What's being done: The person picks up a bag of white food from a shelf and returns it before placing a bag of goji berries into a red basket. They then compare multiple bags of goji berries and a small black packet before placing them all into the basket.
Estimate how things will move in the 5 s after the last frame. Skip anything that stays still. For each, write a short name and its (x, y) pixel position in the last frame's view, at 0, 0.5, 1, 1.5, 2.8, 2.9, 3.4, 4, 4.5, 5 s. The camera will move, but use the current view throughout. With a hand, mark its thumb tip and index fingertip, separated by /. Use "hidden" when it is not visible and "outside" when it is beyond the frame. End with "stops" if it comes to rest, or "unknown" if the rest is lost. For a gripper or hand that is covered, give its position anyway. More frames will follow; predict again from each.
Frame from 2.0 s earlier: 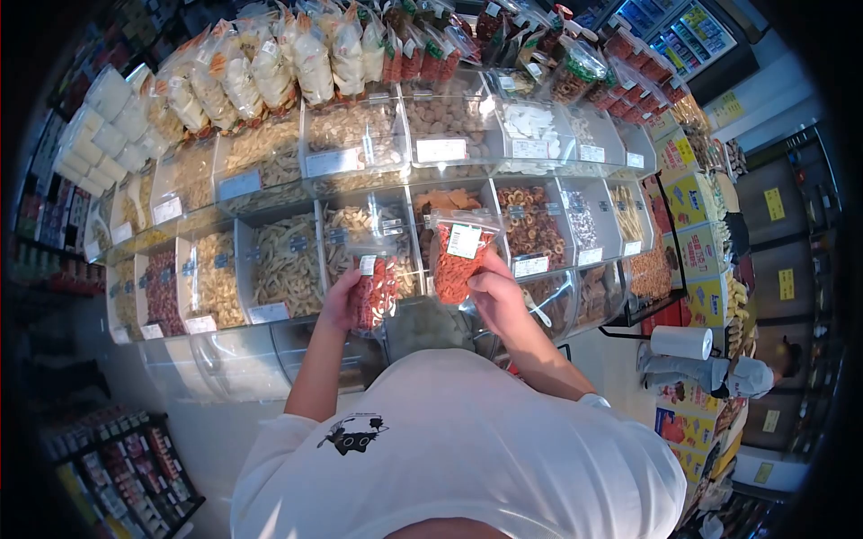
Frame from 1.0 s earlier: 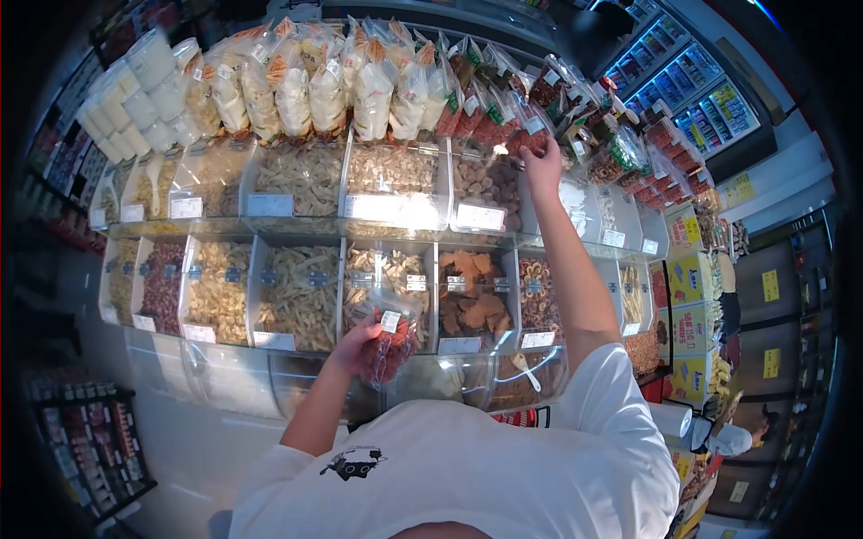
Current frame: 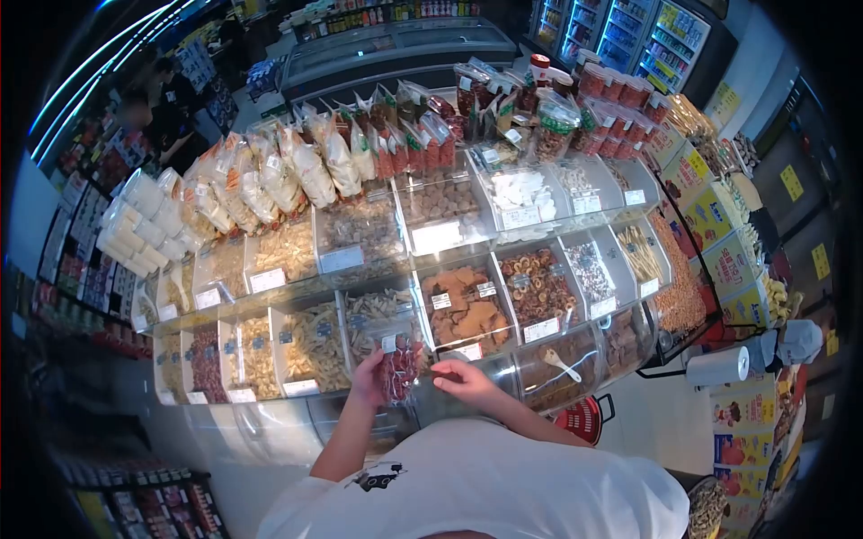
clear bag of goji berries: (399, 367) (456, 393) (509, 283) (482, 158) (376, 129) (375, 128) (379, 126) hidden hidden hidden
clear bag of goji berries: (391, 369) (444, 402) (439, 400) (374, 358) (378, 346) (378, 346) (380, 346) (378, 345) (412, 355) (447, 280)
left hand: (381, 349)/(406, 339) (431, 387)/(452, 362) (417, 398)/(433, 366) (354, 354)/(374, 333) (363, 340)/(381, 324) (363, 340)/(380, 323) (363, 340)/(384, 326) (360, 337)/(378, 323) (387, 341)/(410, 320) (407, 374)/(375, 340)
right hand: (437, 377)/(432, 366) (473, 388)/(461, 375) (512, 310)/(507, 282) (493, 158)/(488, 166) (360, 117)/(367, 121) (359, 117)/(368, 122) (365, 114)/(373, 122) (372, 176)/(371, 169) (445, 355)/(437, 335) (459, 247)/(462, 244)

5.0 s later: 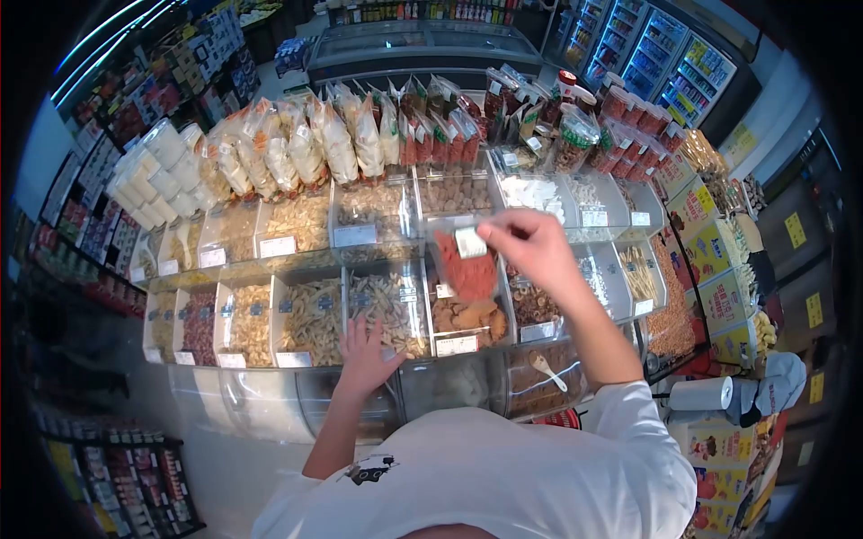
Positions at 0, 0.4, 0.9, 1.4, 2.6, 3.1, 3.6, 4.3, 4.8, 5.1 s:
clear bag of goji berries: (465, 260) (424, 67) (408, 72) (413, 111) hidden hidden hidden hidden hidden hidden
left hand: (404, 356)/(377, 319) (398, 364)/(370, 321) (398, 363)/(369, 321) (397, 364)/(370, 321) (395, 363)/(372, 320) outside unknown
right hand: (481, 231)/(483, 229) (440, 48)/(441, 54) (420, 53)/(423, 55) (406, 96)/(415, 97) (492, 409)/(491, 402) (512, 482)/(514, 477) (509, 495)/(508, 496) (530, 531)/(528, 531) (547, 536)/(545, 536) (578, 515)/(574, 516)

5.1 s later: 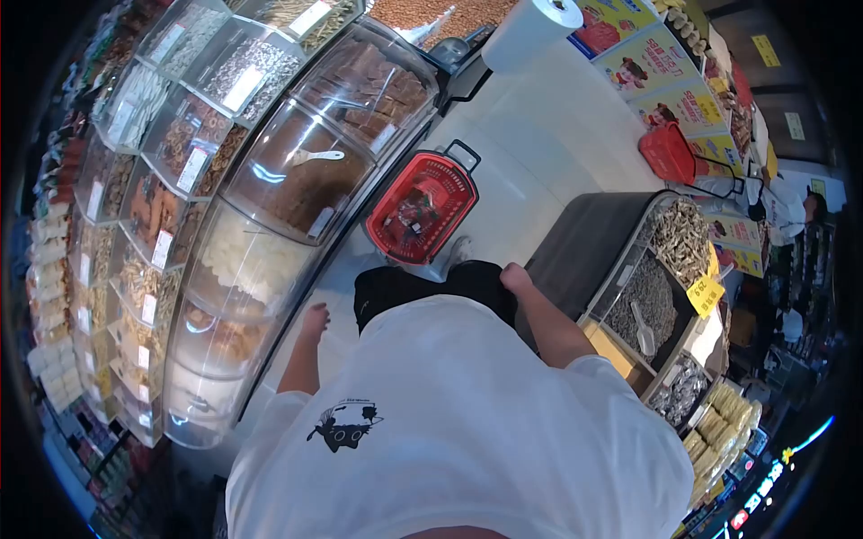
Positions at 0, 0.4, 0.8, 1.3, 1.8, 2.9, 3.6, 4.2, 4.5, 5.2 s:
clear bag of goji berries: hidden hidden hidden hidden hidden (409, 219) (403, 210) (414, 244) (410, 270) (356, 307)
small black packet: hidden hidden hidden hidden hidden (419, 227) (432, 239) (436, 278) (424, 320) (359, 367)
left hand: (325, 311)/(326, 303) (396, 305)/(394, 301) (427, 318)/(419, 322) (430, 302)/(401, 304) (419, 305)/(395, 304) (424, 302)/(401, 305) (422, 225)/(410, 224) (421, 255)/(416, 251) (403, 290)/(405, 273) (321, 369)/(336, 340)
right hand: (504, 272)/(503, 274) (493, 236)/(494, 237) (486, 240)/(487, 240) (408, 236)/(417, 225) (407, 236)/(425, 230) (417, 228)/(417, 219) (434, 234)/(428, 221) (428, 256)/(428, 253) (418, 272)/(412, 262) (363, 300)/(335, 282)

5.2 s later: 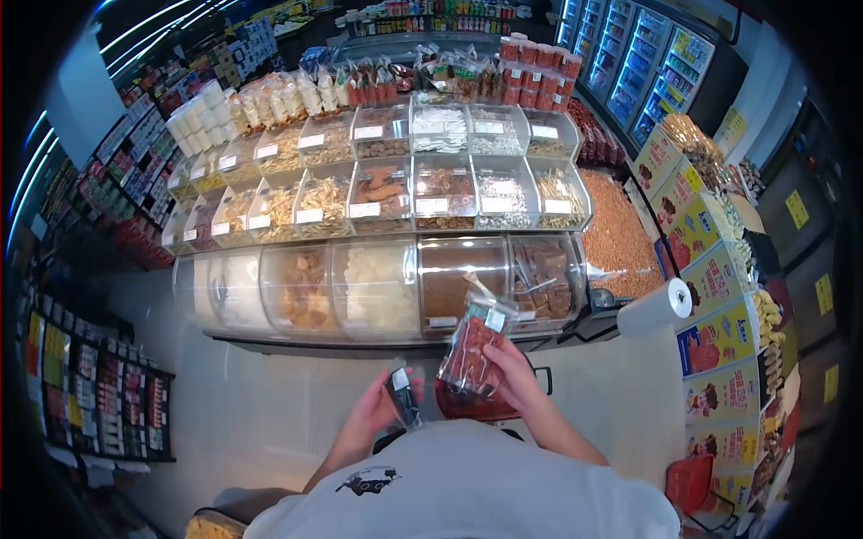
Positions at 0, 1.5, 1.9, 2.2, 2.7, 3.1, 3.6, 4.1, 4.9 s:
clear bag of goji berries: (475, 350) (367, 171) (361, 149) (380, 145) (380, 55) (368, 77) (360, 41) (356, 46) (365, 73)
small black packet: (403, 396) (311, 219) (301, 188) (322, 185) (325, 191) stops
left hand: (385, 370)/(411, 369) (318, 232)/(321, 222) (309, 197)/(310, 188) (327, 195)/(326, 186) (330, 201)/(329, 189) stops
right hand: (488, 348)/(476, 330) (365, 182)/(372, 172) (359, 156)/(366, 148) (375, 154)/(384, 148) (375, 65)/(388, 57) (369, 73)/(376, 75) (359, 41)/(371, 38) (355, 43)/(366, 41) (359, 68)/(369, 69)

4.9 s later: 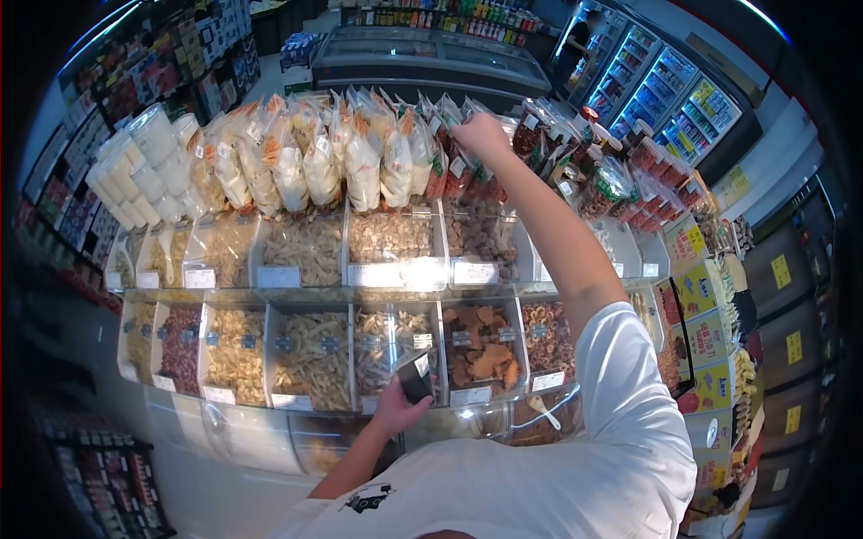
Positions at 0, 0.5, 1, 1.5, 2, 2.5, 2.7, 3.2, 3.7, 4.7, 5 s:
small black packet: (415, 377) (412, 372) (500, 322) (548, 134) (491, 121) (478, 131) hidden hidden hidden hidden hidden
left hand: (429, 399)/(419, 375) (427, 398)/(419, 371) (437, 387)/(422, 343) (408, 405)/(381, 359) unknown
right hand: (456, 129)/(467, 132) (449, 222)/(451, 201) (524, 298)/(521, 298) (566, 108)/(562, 121) (505, 102)/(503, 107) (482, 123)/(485, 125) (479, 127)/(486, 128) (523, 138)/(518, 139) (516, 182)/(515, 174) (533, 125)/(534, 123) (530, 127)/(530, 124)

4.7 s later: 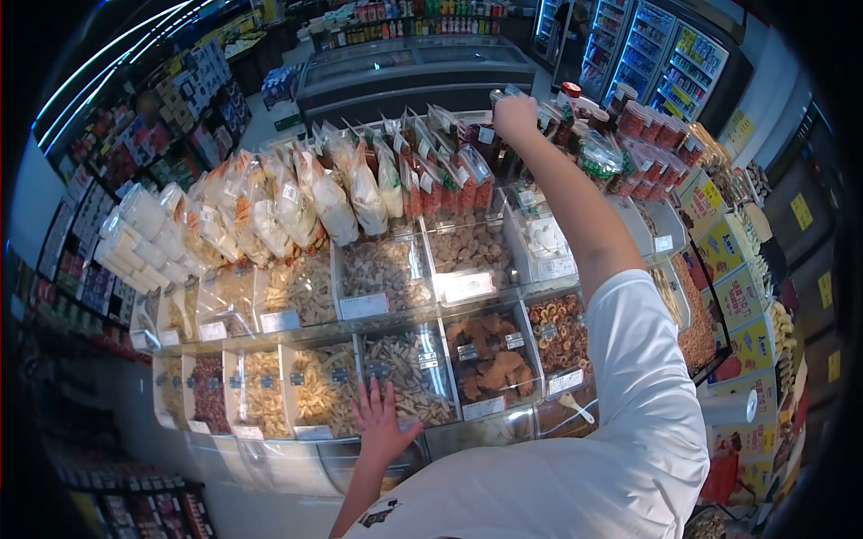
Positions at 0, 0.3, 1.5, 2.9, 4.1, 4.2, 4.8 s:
right hand: (502, 118)/(503, 115) (499, 120)/(500, 117) (493, 448)/(488, 444) (540, 518)/(538, 508) outside outside outside

